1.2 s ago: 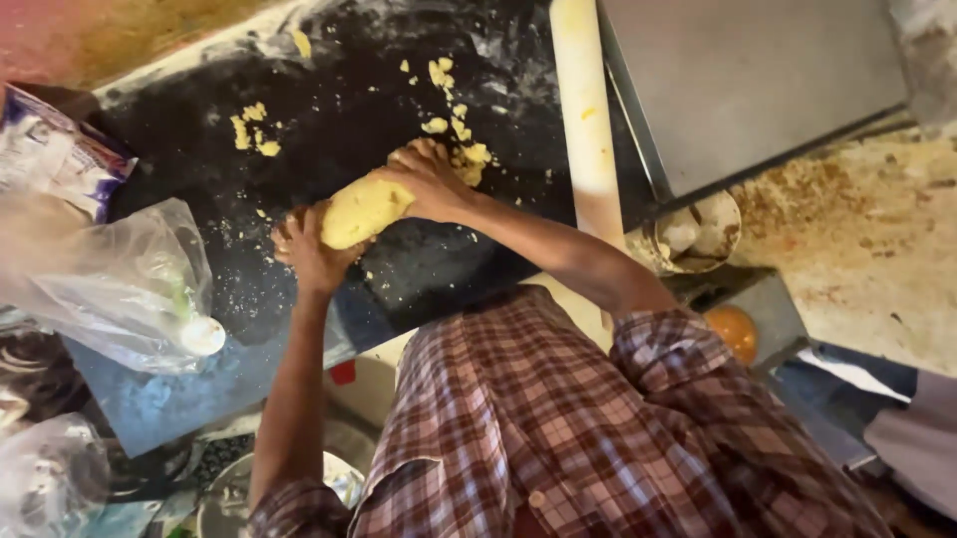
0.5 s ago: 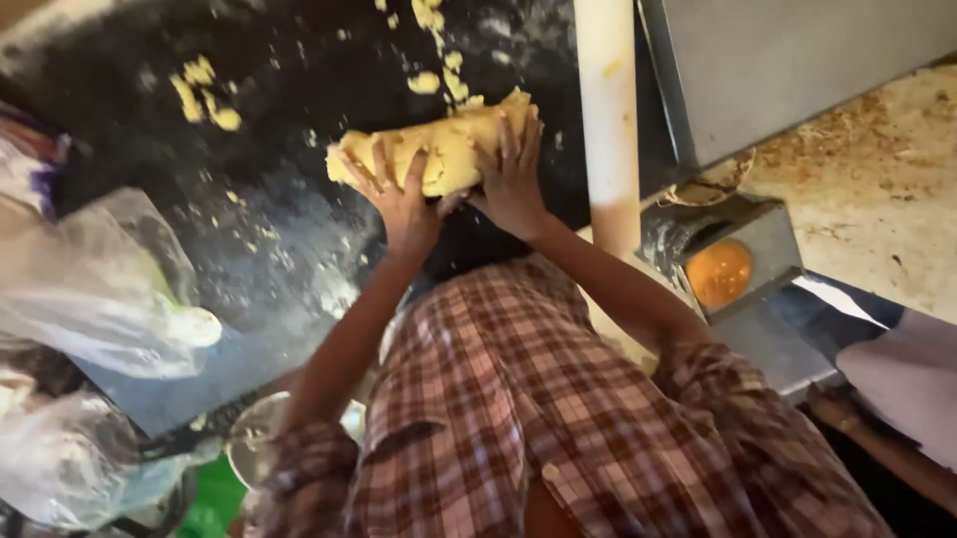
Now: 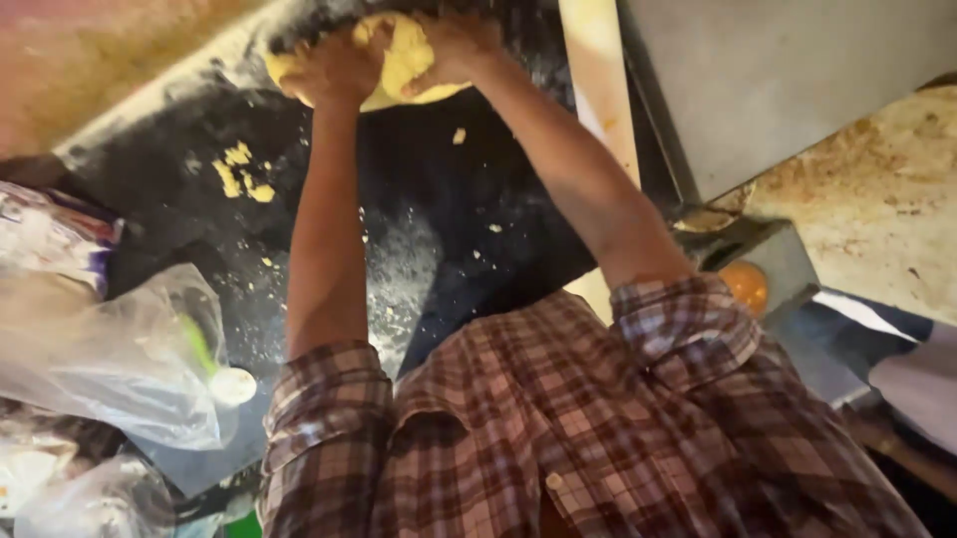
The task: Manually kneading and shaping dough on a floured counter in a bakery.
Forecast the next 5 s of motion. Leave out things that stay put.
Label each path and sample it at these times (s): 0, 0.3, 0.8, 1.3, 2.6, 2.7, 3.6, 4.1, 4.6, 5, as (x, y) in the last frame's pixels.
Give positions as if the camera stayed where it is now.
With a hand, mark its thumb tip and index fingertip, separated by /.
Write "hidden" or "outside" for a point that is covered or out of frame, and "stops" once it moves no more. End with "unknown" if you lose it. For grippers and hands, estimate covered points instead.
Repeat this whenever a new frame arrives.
yellow dough log: (392, 63) (386, 139) (380, 206) (368, 211) (377, 205) (376, 211) (378, 213) (383, 221) (351, 202) (274, 143)
left hand: (379, 22)/(346, 30) (402, 147)/(362, 122) (395, 247)/(344, 212) (414, 233)/(371, 180) (414, 226)/(371, 180) (421, 239)/(371, 179) (414, 255)/(379, 186) (402, 267)/(360, 220) (379, 219)/(312, 194) (279, 138)/(230, 130)
right hand: (408, 93)/(414, 6) (418, 188)/(419, 115) (485, 213)/(495, 169) (443, 170)/(432, 154) (328, 96)/(321, 11) (296, 132)/(272, 54) (337, 123)/(333, 130) (435, 245)/(425, 189) (381, 230)/(354, 183) (302, 157)/(264, 85)

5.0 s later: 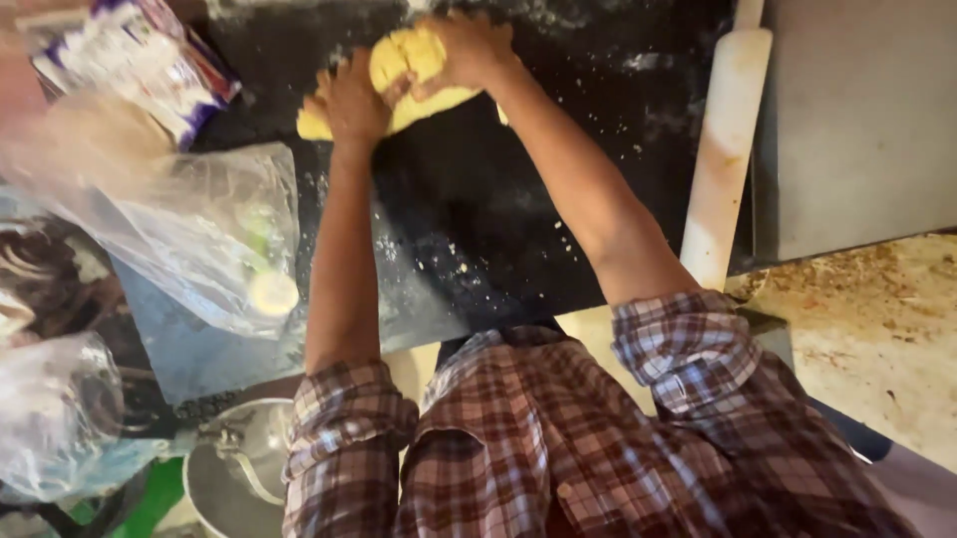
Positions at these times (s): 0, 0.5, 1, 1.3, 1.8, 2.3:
yellow dough log: (404, 78) (448, 174) (446, 168) (458, 208) (360, 109) (427, 187)
left hand: (412, 75)/(369, 48) (449, 207)/(420, 166) (431, 175)/(416, 146) (459, 249)/(433, 215) (335, 103)/(312, 99) (421, 255)/(385, 230)
right hand: (424, 101)/(422, 22) (484, 210)/(475, 164) (491, 168)/(480, 134) (486, 264)/(485, 219) (379, 135)/(355, 71) (487, 228)/(464, 206)

